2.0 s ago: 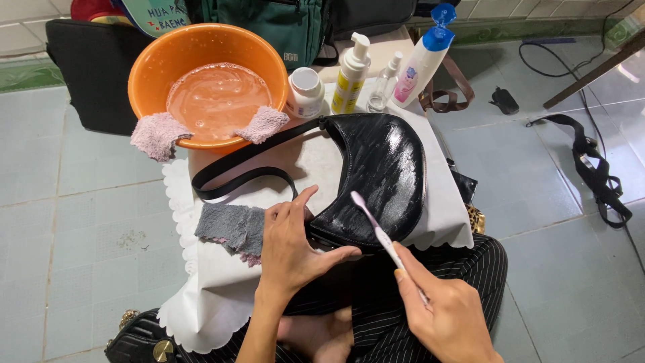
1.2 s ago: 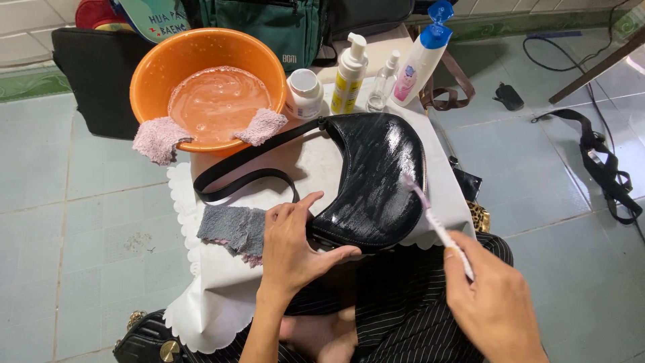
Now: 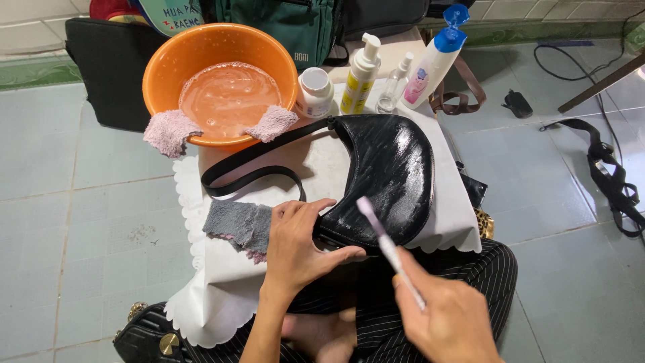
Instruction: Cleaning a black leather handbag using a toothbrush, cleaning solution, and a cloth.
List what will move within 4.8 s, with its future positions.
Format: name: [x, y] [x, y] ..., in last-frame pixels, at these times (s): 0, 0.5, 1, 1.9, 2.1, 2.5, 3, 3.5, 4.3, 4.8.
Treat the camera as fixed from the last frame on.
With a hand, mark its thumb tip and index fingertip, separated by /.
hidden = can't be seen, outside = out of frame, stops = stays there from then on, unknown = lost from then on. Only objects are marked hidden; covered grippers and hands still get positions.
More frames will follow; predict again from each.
purple and white toothbrush: [389, 249] [391, 244] [418, 273] [396, 269] [406, 242] [386, 252] [381, 249] [373, 246] [364, 250] [396, 250]
left hand: [360, 250]/[330, 203] [359, 252]/[326, 212] [359, 252]/[323, 217] [355, 254]/[318, 223] stops
right hand: [403, 280]/[402, 242] [409, 283]/[402, 239] [432, 308]/[430, 274] [413, 297]/[416, 257] [411, 278]/[405, 240] [407, 276]/[397, 241] [408, 266]/[397, 238] [399, 262]/[387, 231] [394, 264]/[379, 234] [420, 269]/[407, 236]

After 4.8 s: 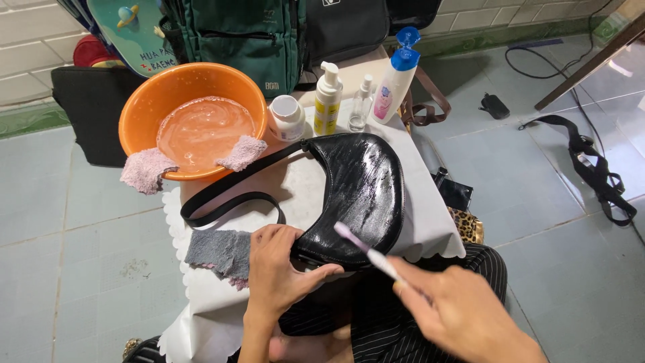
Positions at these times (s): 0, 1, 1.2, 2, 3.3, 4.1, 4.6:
black leather handbag: [357, 202] [358, 202] [359, 201] [362, 201] [351, 222] [354, 222] [357, 224]
purple and white toothbrush: [380, 261] [426, 231] [439, 228] [436, 156] [455, 211] [445, 191] [440, 205]
left hand: [337, 268]/[301, 240] [339, 269]/[305, 238] [335, 264]/[288, 227] [337, 279]/[309, 256] [280, 231]/[277, 193] [289, 234]/[278, 197] [291, 232]/[279, 197]
right hand: [403, 279]/[390, 246] [441, 261]/[435, 235] [450, 263]/[441, 236] [428, 169]/[409, 163] [474, 231]/[465, 215] [470, 213]/[460, 200] [461, 226]/[441, 209]

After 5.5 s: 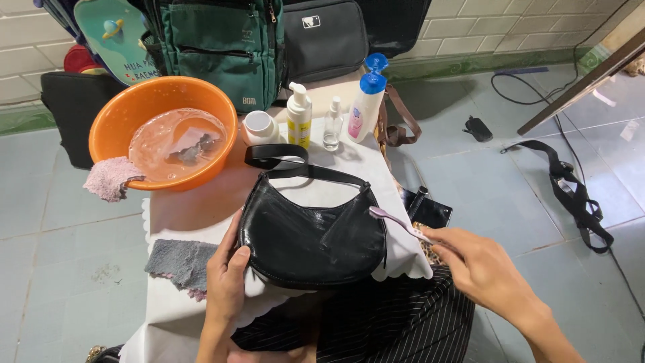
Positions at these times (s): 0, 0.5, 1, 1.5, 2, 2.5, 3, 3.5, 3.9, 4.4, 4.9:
purple and white toothbrush: [415, 233] [413, 266] [407, 288] [410, 231] [399, 252] [406, 234] [367, 265] [343, 281] [358, 239] [355, 270] [341, 298]
left hand: [245, 247]/[241, 212] [243, 250]/[241, 213] [240, 248]/[238, 213] [238, 249]/[239, 214] [239, 248]/[237, 215] [239, 248]/[238, 214] [243, 250]/[240, 216] [244, 250]/[239, 218] [244, 249]/[239, 217] [243, 250]/[236, 216] [290, 295]/[234, 210]
right hand: [434, 262]/[421, 243] [431, 287]/[416, 266] [431, 301]/[420, 277] [430, 254]/[421, 226] [426, 276]/[409, 246] [418, 272]/[402, 243] [390, 290]/[367, 257] [369, 291]/[353, 263] [368, 272]/[357, 246] [370, 302]/[353, 271] [364, 323]/[349, 283]

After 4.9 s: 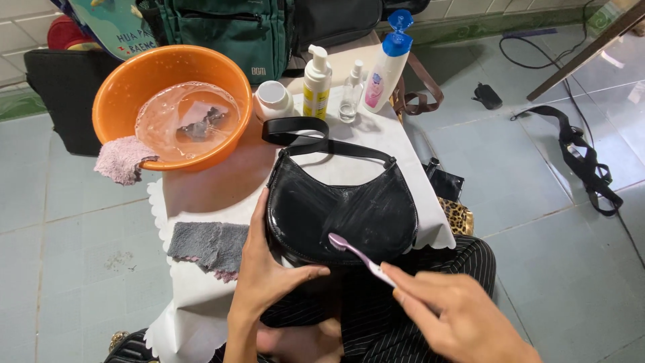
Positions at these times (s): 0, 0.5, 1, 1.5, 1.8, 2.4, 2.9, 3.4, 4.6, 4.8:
purple and white toothbrush: [378, 270] [389, 290] [408, 263] [404, 238] [408, 223] [421, 225] [432, 231] [391, 252] [415, 286] [430, 277]
right hand: [404, 294]/[385, 256] [412, 310]/[405, 274] [414, 294]/[413, 260] [404, 272]/[399, 241] [414, 264]/[405, 232] [431, 255]/[424, 227] [436, 260]/[427, 233] [416, 262]/[400, 236] [443, 313]/[431, 272] [453, 303]/[447, 267]

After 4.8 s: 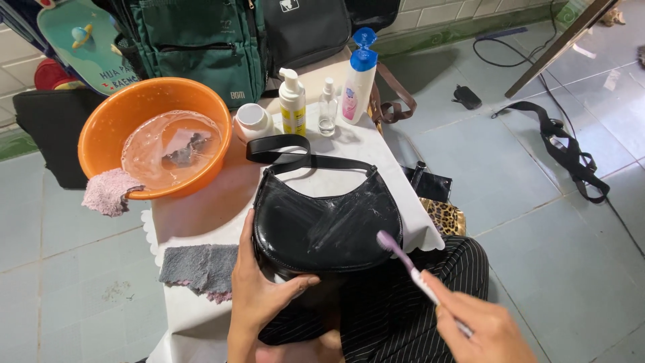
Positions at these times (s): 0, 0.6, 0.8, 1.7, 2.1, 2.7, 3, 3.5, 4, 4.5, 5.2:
purple and white toothbrush: [420, 280] [408, 271] [409, 232] [405, 251] [401, 225] [399, 225] [397, 222] [354, 258] [335, 279] [327, 259] [346, 240]
right hand: [445, 305]/[436, 270] [433, 293]/[420, 264] [435, 255]/[421, 218] [433, 262]/[413, 233] [423, 250]/[404, 227] [418, 246]/[397, 222] [414, 247]/[396, 225] [381, 272]/[357, 241] [363, 291]/[343, 259] [353, 283]/[336, 250] [363, 275]/[344, 246]

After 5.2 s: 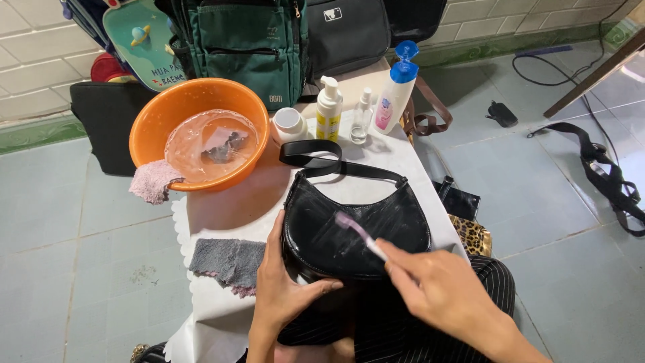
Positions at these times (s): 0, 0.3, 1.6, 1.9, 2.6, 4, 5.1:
black leather handbag: [356, 232] [356, 235] [364, 234] [364, 234] [364, 234] [365, 232] [370, 223]
purple and white toothbrush: [375, 247] [377, 235] [365, 228] [361, 253] [363, 228] [350, 225] [361, 176]
right hand: [390, 284]/[372, 252] [389, 271]/[371, 242] [375, 263]/[361, 240] [379, 258]/[369, 232] [386, 237]/[366, 218] [380, 220]/[349, 207] [382, 203]/[356, 187]

